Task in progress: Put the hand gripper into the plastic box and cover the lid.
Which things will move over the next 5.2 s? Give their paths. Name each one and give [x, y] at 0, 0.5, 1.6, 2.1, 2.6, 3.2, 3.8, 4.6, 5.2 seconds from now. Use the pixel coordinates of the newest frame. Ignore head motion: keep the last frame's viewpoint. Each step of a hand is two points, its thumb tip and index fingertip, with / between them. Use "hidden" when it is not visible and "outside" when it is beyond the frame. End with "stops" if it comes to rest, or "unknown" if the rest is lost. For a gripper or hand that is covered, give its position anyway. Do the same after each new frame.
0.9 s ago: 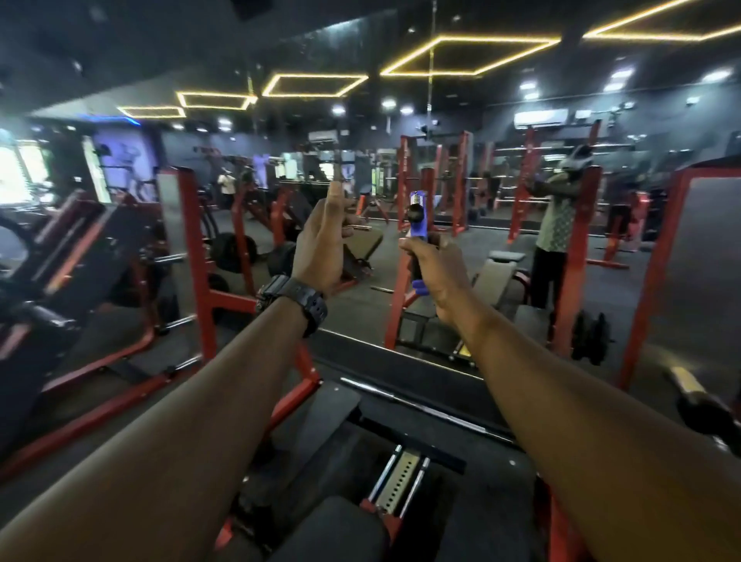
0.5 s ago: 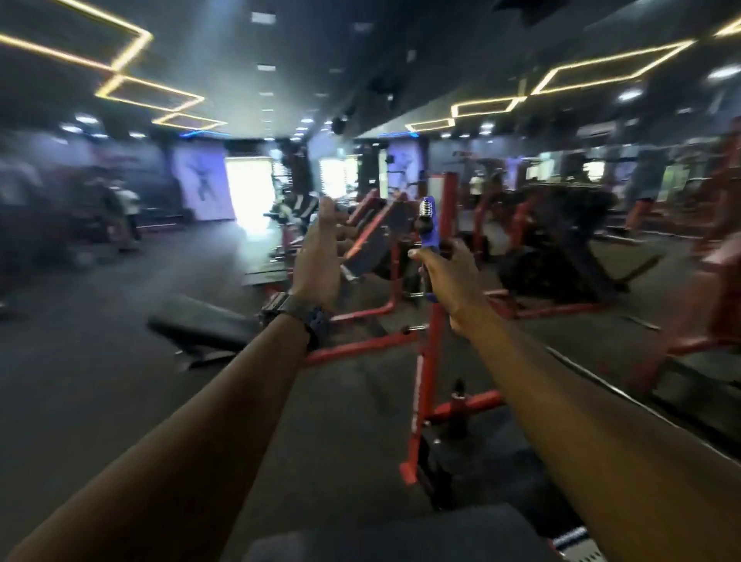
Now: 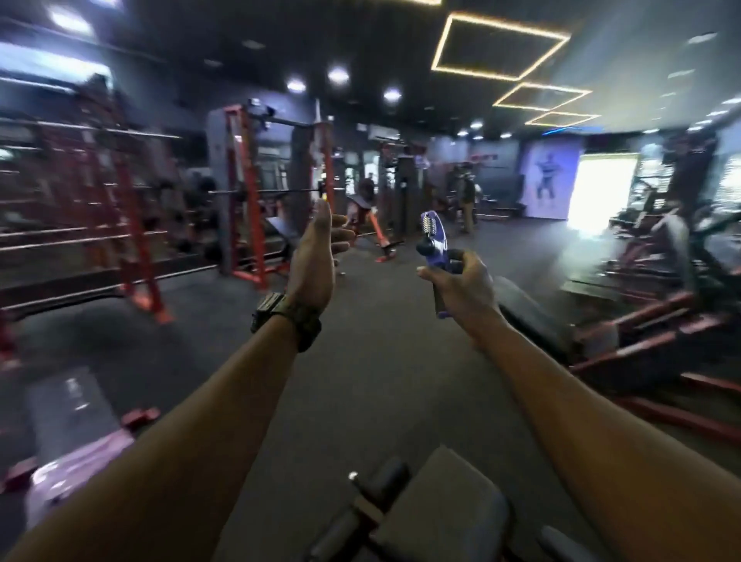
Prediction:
blue hand gripper: [437, 257] [103, 298] [100, 430] [126, 470] [114, 485] [109, 492] stops
left hand: [306, 205]/[338, 230] outside outside/[20, 383] [27, 414]/[47, 421] [24, 417]/[46, 424] [26, 416]/[47, 424] [23, 422]/[41, 435] [38, 441]/[45, 470] [34, 434]/[43, 451]
right hand: [404, 270]/[425, 260] [75, 316]/[116, 299] [72, 428]/[94, 420] [93, 464]/[118, 459] [100, 474]/[107, 471] [95, 462]/[98, 461] [98, 430]/[111, 425] [111, 448]/[126, 443] [110, 434]/[124, 427]

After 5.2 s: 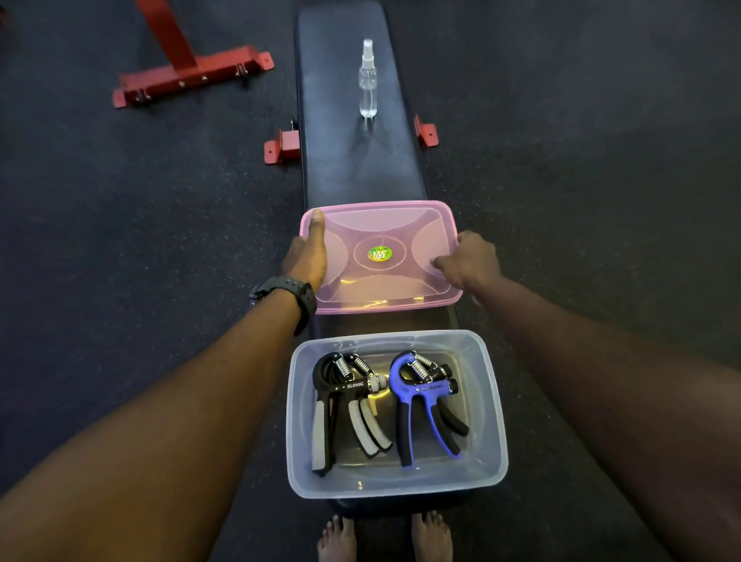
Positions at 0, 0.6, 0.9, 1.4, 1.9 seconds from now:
pink plastic lid: [380, 255] [400, 318] [400, 422] [395, 412] [393, 409]
left hand: [312, 206]/[324, 235] [308, 313]/[295, 313] [315, 461]/[292, 411] [325, 455]/[302, 409] [322, 454]/[283, 391]
right hand: [433, 257]/[455, 244] [488, 330]/[504, 317] [496, 432]/[514, 399] [489, 430]/[504, 388] [484, 428]/[496, 391]

